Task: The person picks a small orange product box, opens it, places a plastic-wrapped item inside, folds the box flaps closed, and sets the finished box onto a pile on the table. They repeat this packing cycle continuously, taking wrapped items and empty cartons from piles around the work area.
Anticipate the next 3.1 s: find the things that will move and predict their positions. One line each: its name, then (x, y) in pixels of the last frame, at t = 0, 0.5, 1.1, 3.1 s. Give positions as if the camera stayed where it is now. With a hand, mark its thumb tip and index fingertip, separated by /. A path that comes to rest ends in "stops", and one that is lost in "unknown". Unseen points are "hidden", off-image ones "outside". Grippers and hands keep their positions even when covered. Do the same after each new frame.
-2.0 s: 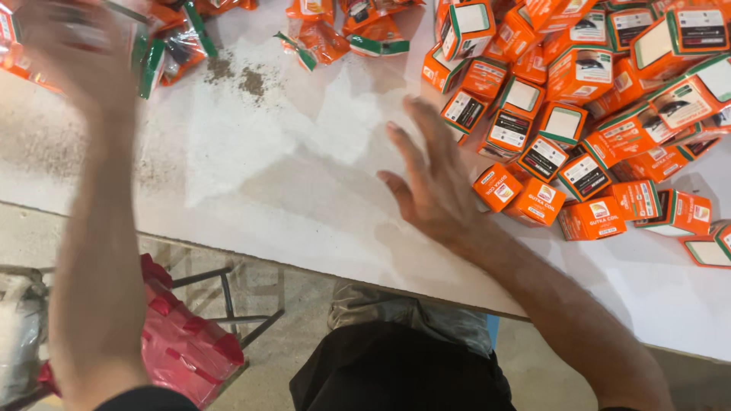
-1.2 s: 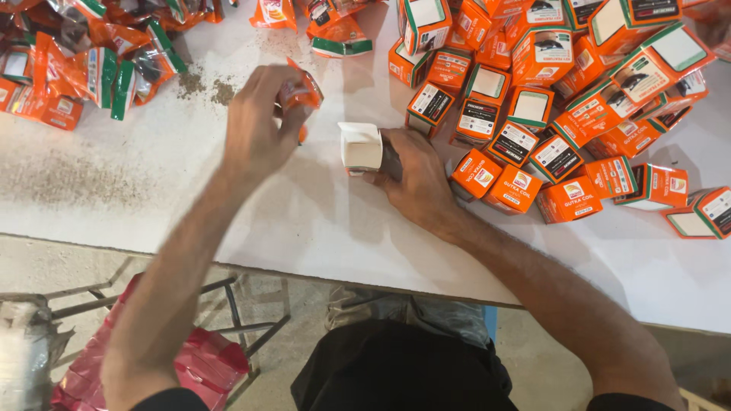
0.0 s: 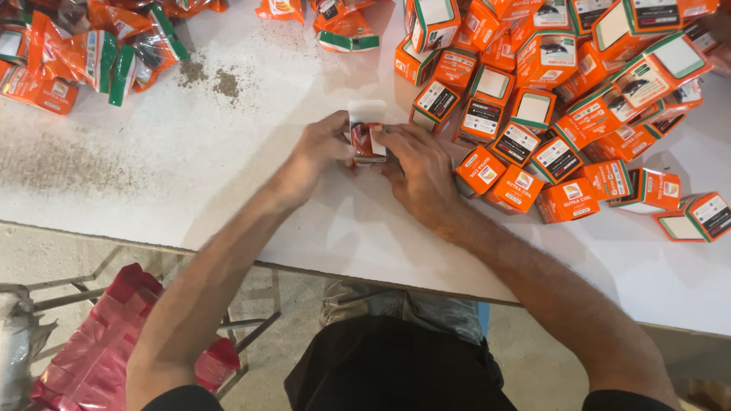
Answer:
left hand: (352, 144)/(368, 132) (365, 150)/(372, 127) (363, 178)/(372, 156) (462, 132)/(416, 19)
right hand: (384, 170)/(378, 135) (383, 170)/(385, 139) (385, 171)/(378, 151) (594, 281)/(721, 193)

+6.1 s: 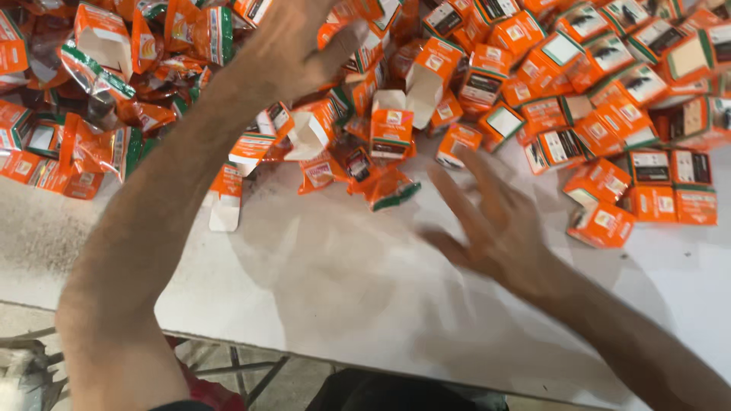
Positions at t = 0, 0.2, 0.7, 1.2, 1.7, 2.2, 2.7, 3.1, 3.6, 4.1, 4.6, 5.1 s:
small orange carton: (391, 128) (351, 87) (473, 227) (456, 221) (454, 245) (442, 238) (433, 238) (436, 239) (439, 246) (443, 236) hidden hidden
orange plastic-wrapped item: (391, 190) (391, 190) (391, 190) (408, 182) (442, 259) (445, 245) (431, 237) hidden hidden hidden hidden hidden
small orange carton: hidden hidden (427, 96) (427, 96) (427, 96) (427, 96) (427, 96) (427, 96) (427, 96) (427, 96) (477, 121) (447, 210)
right hand: (424, 233)/(440, 174) (352, 123)/(381, 86) (452, 243)/(462, 206) (447, 249)/(479, 197) (438, 265)/(443, 225) (435, 265)/(443, 225) (435, 262)/(441, 228) (434, 263)/(449, 237) (436, 262)/(454, 232) (451, 243)/(454, 233) (554, 202)/(556, 133) (449, 243)/(451, 189)

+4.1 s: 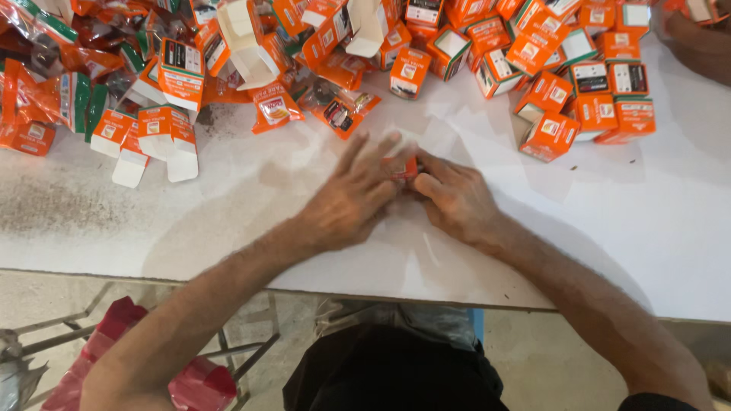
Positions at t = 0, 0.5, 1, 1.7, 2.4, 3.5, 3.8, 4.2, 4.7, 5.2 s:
small orange carton: (371, 21) (421, 40) (405, 142) (418, 153) (398, 158) (398, 165) (397, 162) (407, 133) hidden hidden
orange plastic-wrapped item: (342, 111) (350, 114) (357, 117) (416, 174) (398, 161) hidden hidden hidden hidden hidden
orange plastic-wrapped item: (275, 108) (275, 108) (275, 108) (275, 108) (275, 108) (275, 108) (275, 108) (275, 108) (279, 101) (282, 94)
left hand: (382, 198)/(389, 183) (375, 77)/(380, 63) (322, 126)/(356, 102) (403, 182)/(408, 152) (397, 160)/(385, 141) (396, 191)/(404, 158) (399, 179)/(397, 164) (354, 157)/(354, 129) unknown
right hand: (416, 184)/(417, 170) (498, 110)/(501, 53) (412, 180)/(411, 128) (417, 201)/(405, 142) (401, 194)/(407, 152) (413, 187)/(425, 154) (406, 187)/(424, 153) (421, 153)/(422, 133) (369, 155)/(399, 88) (386, 182)/(391, 138)

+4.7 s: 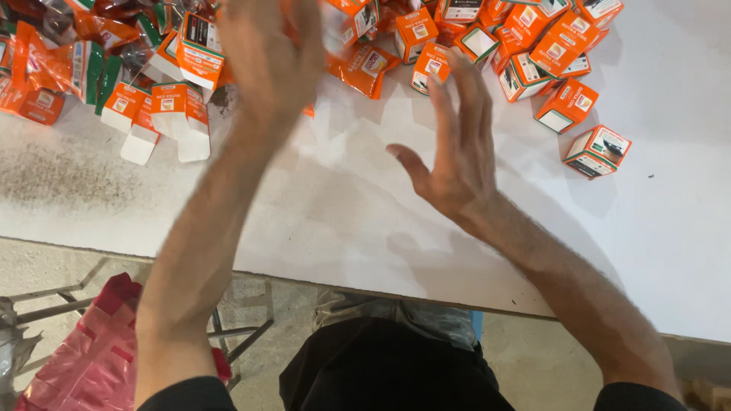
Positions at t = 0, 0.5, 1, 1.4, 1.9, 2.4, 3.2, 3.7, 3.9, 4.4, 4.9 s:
small orange carton: hidden (402, 145) (411, 162) (404, 159) (390, 154) (389, 158) (389, 161) hidden hidden hidden hidden
orange plastic-wrapped item: (294, 88) (299, 81) (378, 166) (399, 158) (389, 151) hidden hidden hidden hidden hidden hidden
small orange carton: hidden (345, 37) (345, 37) (345, 37) (345, 37) (345, 37) (345, 37) (356, 26) (421, 123) (415, 142) (418, 156)
orange plastic-wrapped item: (363, 69) (363, 69) (363, 69) (363, 69) (363, 69) (363, 69) (363, 69) (363, 69) (363, 69) (366, 96) (404, 154)
right hand: (386, 151)/(426, 84) (400, 179)/(408, 134) (398, 192)/(401, 148) (390, 191)/(398, 149) (391, 186)/(404, 139) (390, 187)/(395, 159) (393, 186)/(399, 163) (446, 126)/(483, 68) (419, 152)/(437, 98) (409, 171)/(417, 122) (402, 181)/(412, 131)

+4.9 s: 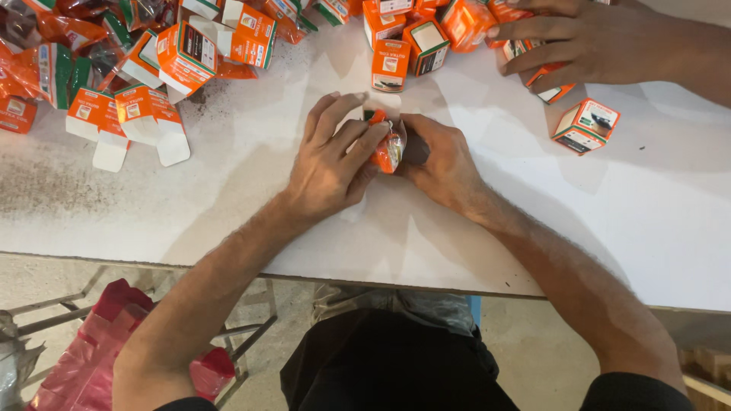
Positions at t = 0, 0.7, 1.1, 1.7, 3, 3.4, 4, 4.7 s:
small orange carton: (402, 143) (382, 131) (381, 136) (389, 139) hidden hidden hidden hidden
small orange carton: (250, 37) (250, 37) (250, 37) (250, 37) (383, 129) (394, 131) (381, 128) (385, 135)
orange plastic-wrapped item: hidden hidden hidden hidden (299, 92) (387, 133) (385, 133) hidden
left hand: (378, 158)/(386, 125) (380, 130)/(379, 116) (380, 127)/(379, 118) (385, 156)/(379, 146) (279, 112)/(296, 70) (369, 156)/(384, 128) (375, 123)/(372, 108) (378, 135)/(390, 110)
right hand: (390, 169)/(396, 117) (389, 163)/(391, 123) (386, 163)/(396, 134) (388, 165)/(404, 130) (381, 162)/(389, 120) (388, 166)/(390, 125) (381, 166)/(400, 109) (384, 158)/(400, 132)

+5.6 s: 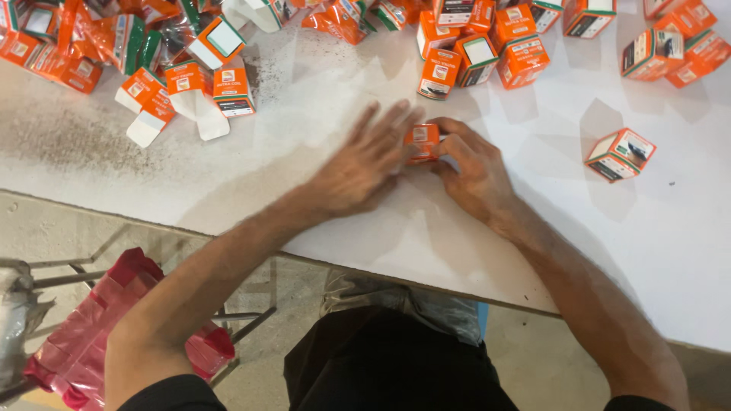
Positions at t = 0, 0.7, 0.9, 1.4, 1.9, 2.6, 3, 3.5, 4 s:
small orange carton: (233, 89) (454, 115) (426, 130) (420, 147) (425, 143) (407, 142) (409, 138) (415, 142) (424, 152)
orange plastic-wrapped item: (336, 19) (336, 19) (351, 45) (395, 120) (424, 143) (407, 139) hidden hidden hidden
orange carton with white panel: (217, 43) (309, 61) (282, 48) stops
left hand: (387, 165)/(405, 133) (382, 84)/(384, 41) (361, 36)/outside (376, 143)/(379, 107) (415, 136)/(410, 117) (396, 122)/(402, 136) (405, 133)/(412, 120) (409, 161)/(418, 143) (403, 169)/(410, 162)
right hand: (432, 157)/(439, 142) (430, 144)/(454, 96) (416, 158)/(439, 110) (411, 177)/(425, 137) (408, 176)/(421, 135) (423, 171)/(428, 129) (432, 171)/(420, 128) (421, 171)/(441, 140) (422, 167)/(434, 135)

